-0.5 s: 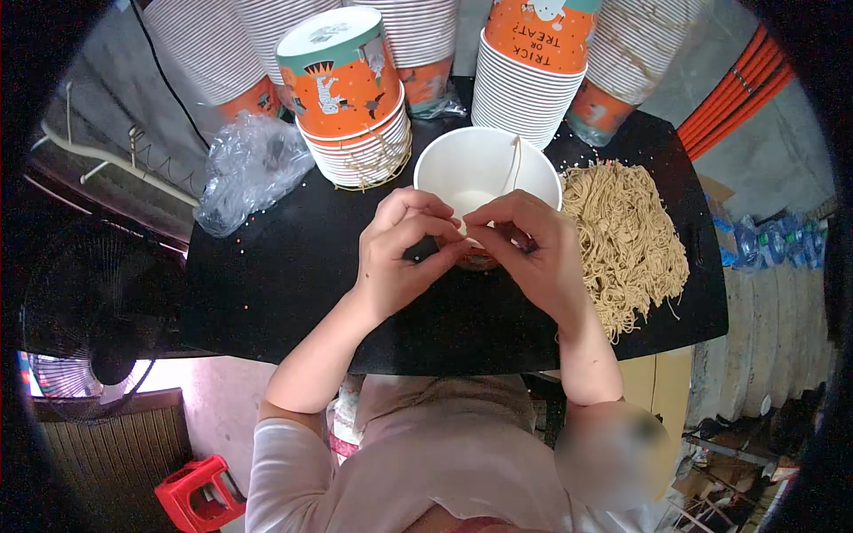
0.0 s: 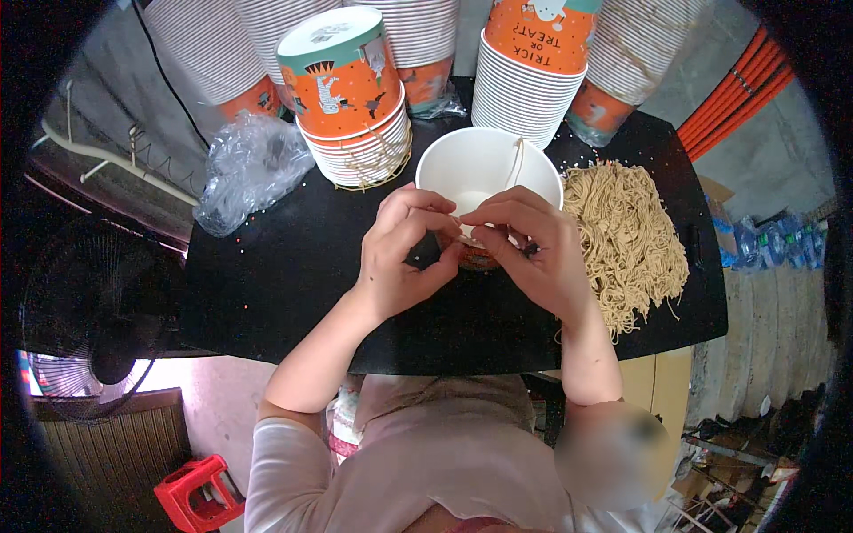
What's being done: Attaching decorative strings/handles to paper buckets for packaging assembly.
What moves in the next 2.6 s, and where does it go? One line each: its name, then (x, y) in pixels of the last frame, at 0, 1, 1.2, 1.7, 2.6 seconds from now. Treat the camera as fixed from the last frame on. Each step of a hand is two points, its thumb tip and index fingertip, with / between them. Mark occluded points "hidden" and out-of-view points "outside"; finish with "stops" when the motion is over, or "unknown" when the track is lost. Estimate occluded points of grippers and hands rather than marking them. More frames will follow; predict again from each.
right hand: (476, 238)/(473, 219) (492, 234)/(485, 214) (500, 233)/(492, 212) (496, 234)/(491, 217) (496, 237)/(485, 223)

